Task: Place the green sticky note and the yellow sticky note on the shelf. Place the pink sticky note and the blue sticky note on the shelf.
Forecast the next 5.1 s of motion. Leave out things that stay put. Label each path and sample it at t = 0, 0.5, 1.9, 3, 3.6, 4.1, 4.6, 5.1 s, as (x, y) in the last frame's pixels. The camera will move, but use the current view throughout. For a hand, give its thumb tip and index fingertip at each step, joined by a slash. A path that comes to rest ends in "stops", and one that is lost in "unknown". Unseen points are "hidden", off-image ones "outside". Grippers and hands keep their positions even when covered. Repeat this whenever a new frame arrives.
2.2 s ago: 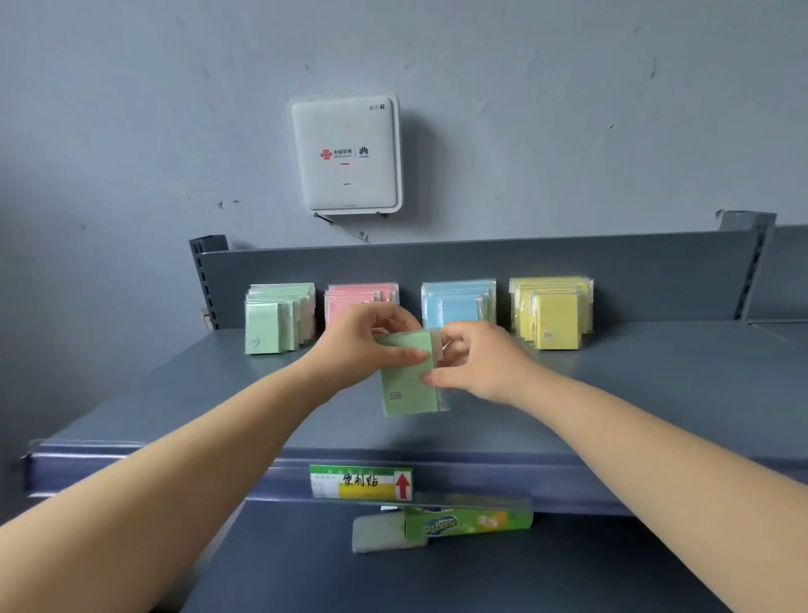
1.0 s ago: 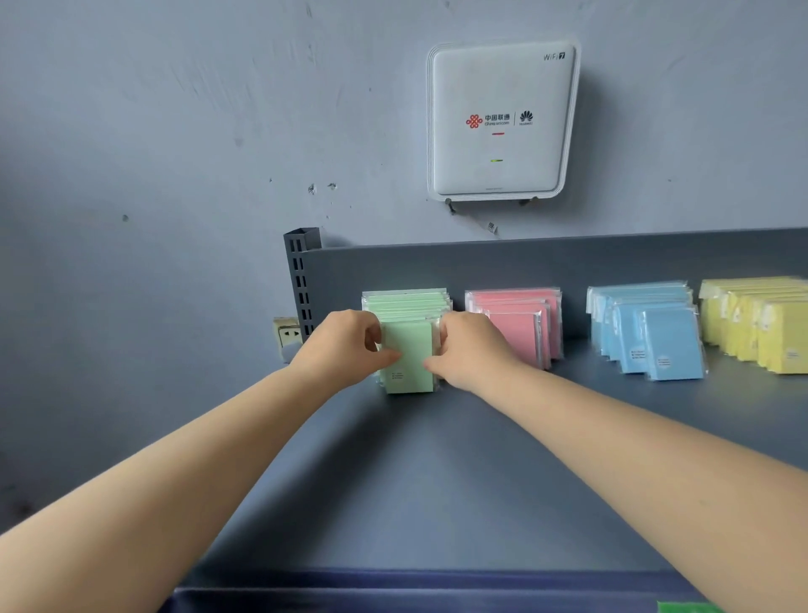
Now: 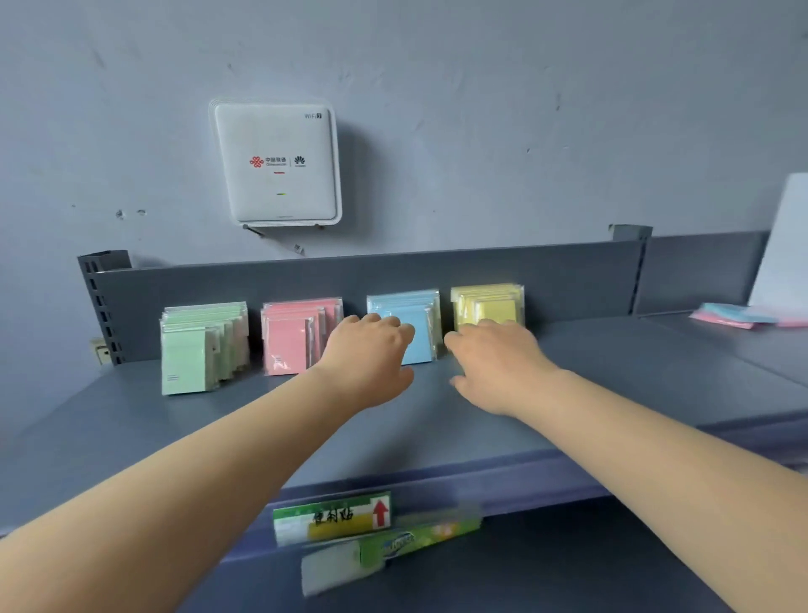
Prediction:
pink sticky note pack: (722, 320) (722, 320) (729, 323) (688, 302) (687, 301) (647, 302) (541, 331) (413, 369)
blue sticky note pack: (739, 312) (739, 312) (739, 312) (750, 294) (755, 298) (730, 289) (617, 320) (508, 373)
left hand: (415, 352)/(408, 329) (581, 363)/(562, 339) (726, 309)/(697, 307) (694, 289)/(693, 281) (698, 286)/(700, 279) (668, 283)/(673, 273) (565, 309)/(568, 295) (427, 348)/(426, 333)
right hand: (443, 359)/(449, 345) (618, 364)/(614, 342) (758, 306)/(756, 304) (753, 292)/(761, 264) (758, 278)/(763, 265) (731, 271)/(737, 260) (613, 299)/(618, 285) (499, 351)/(506, 334)

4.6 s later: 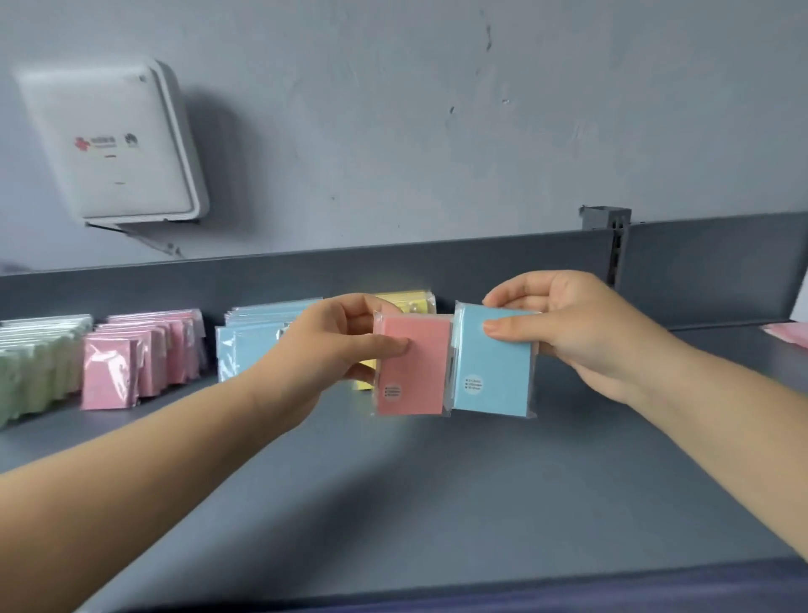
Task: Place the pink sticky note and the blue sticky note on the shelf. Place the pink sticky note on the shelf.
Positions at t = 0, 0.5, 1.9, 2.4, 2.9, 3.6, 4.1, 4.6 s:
pink sticky note pack: (413, 364) (217, 417) (139, 372) (105, 396) (135, 376) (122, 369) stops
blue sticky note pack: (492, 360) (291, 444) (245, 369) stops
left hand: (405, 343)/(405, 324) (180, 402)/(179, 380) (103, 356)/(93, 339) (60, 384)/(44, 369) (83, 356)/(94, 331) (232, 382)/(249, 342) (548, 441)/(544, 385) (770, 416)/(756, 369)
right hand: (477, 329)/(483, 309) (260, 415)/(266, 392) (196, 343)/(209, 322) (76, 387)/(86, 366) (114, 352)/(128, 331) (257, 375)/(272, 363) (582, 450)/(596, 426) outside

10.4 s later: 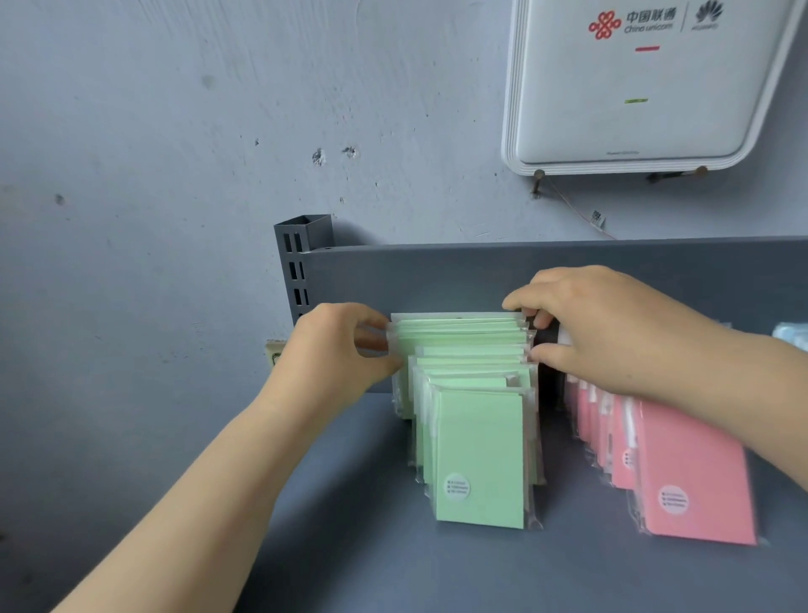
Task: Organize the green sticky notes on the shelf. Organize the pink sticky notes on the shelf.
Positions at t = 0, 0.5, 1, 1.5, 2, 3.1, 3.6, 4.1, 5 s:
green sticky note pack: (480, 458) (480, 458) (480, 458) (480, 458) (480, 458) (453, 446) (443, 440) (472, 460) (472, 460)
stack of green sticky note packs: (465, 358) (468, 361) (464, 364) (460, 382) (460, 394) (444, 352) (441, 346) (525, 414) (525, 414)
stack of pink sticky note packs: (603, 427) (603, 427) (603, 427) (603, 427) (603, 427) (603, 427) (603, 427) (603, 427) (639, 365)
left hand: (401, 357)/(397, 327) (393, 356)/(387, 345) (421, 439)/(421, 402) (401, 386)/(417, 373) (390, 365)/(394, 377) (413, 364)/(414, 368) (399, 346)/(400, 357) (534, 321)/(541, 298) (574, 336)/(583, 317)
right hand: (518, 345)/(505, 325) (534, 354)/(499, 326) (514, 391)/(489, 353) (498, 360)/(466, 323) (515, 363)/(491, 355) (453, 445)/(466, 386) (439, 425)/(458, 358) (655, 303)/(659, 280) (710, 354)/(706, 323)

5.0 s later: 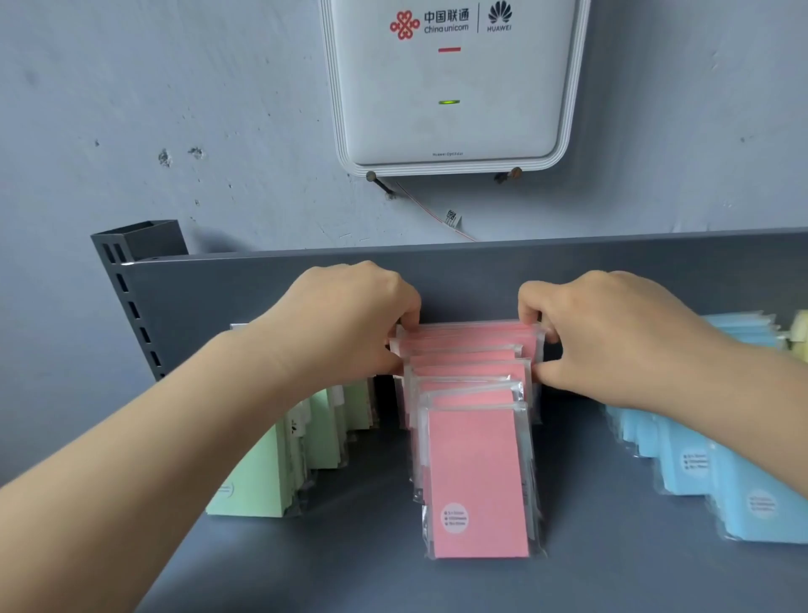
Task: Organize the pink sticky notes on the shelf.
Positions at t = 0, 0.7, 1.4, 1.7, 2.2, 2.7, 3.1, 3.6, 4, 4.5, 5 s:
pink sticky note pack: hidden hidden (477, 473) (477, 473) (477, 473) (477, 473) (477, 473) (476, 473) (433, 462) hidden hidden
pink sticky note pack: (477, 480) (477, 480) (477, 480) (477, 480) (477, 480) (477, 480) (477, 480) outside (502, 485) (461, 441) (445, 439)
left hand: (407, 338)/(422, 318) (400, 337)/(402, 315) (427, 385)/(410, 375) (411, 358)/(412, 357) (401, 363)/(415, 350) (412, 355)/(408, 335) (418, 450)/(400, 431) (460, 477)/(427, 458) (421, 459)/(422, 431) (400, 398)/(399, 411) (421, 406)/(403, 425)
right hand: (529, 351)/(525, 321) (523, 334)/(517, 306) (495, 382)/(513, 377) (497, 382)/(523, 366) (487, 381)/(487, 339) (494, 360)/(489, 328) outside/(496, 542) outside/(466, 555) (485, 504)/(474, 402) (452, 444)/(477, 360) (450, 412)/(452, 344)

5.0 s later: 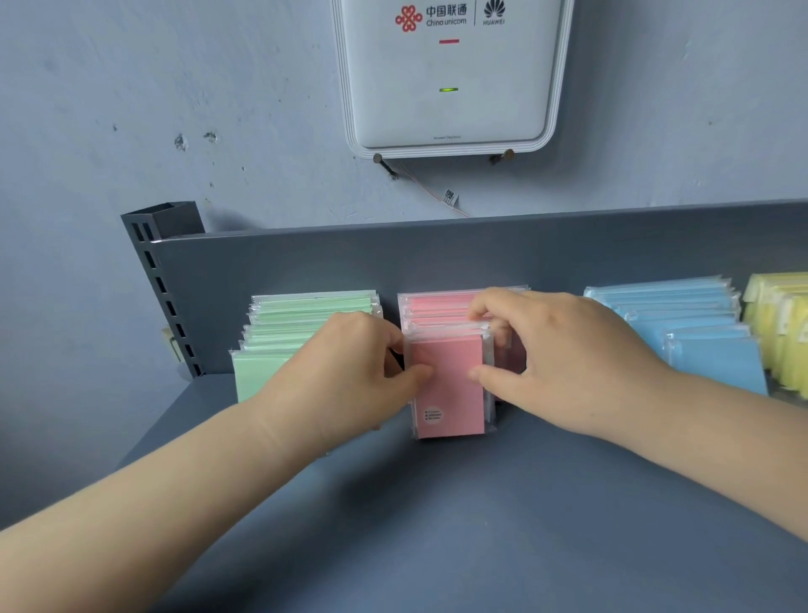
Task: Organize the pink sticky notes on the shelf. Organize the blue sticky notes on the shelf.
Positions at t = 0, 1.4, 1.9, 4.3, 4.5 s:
blue sticky note pack: (720, 364) (720, 364) (720, 364) outside outside
pink sticky note pack: (449, 386) (651, 401) stops
stack of blue sticky note packs: (665, 310) (666, 317) (664, 315) (680, 334) (667, 321)
left hand: (428, 359)/(412, 377) (608, 315)/(603, 290) (600, 304)/(594, 285) (668, 408)/(647, 405) (648, 394)/(650, 388)
right hand: (454, 361)/(454, 306) (721, 310)/(718, 281) (716, 303)/(711, 274) outside/(761, 405) (757, 425)/(760, 334)

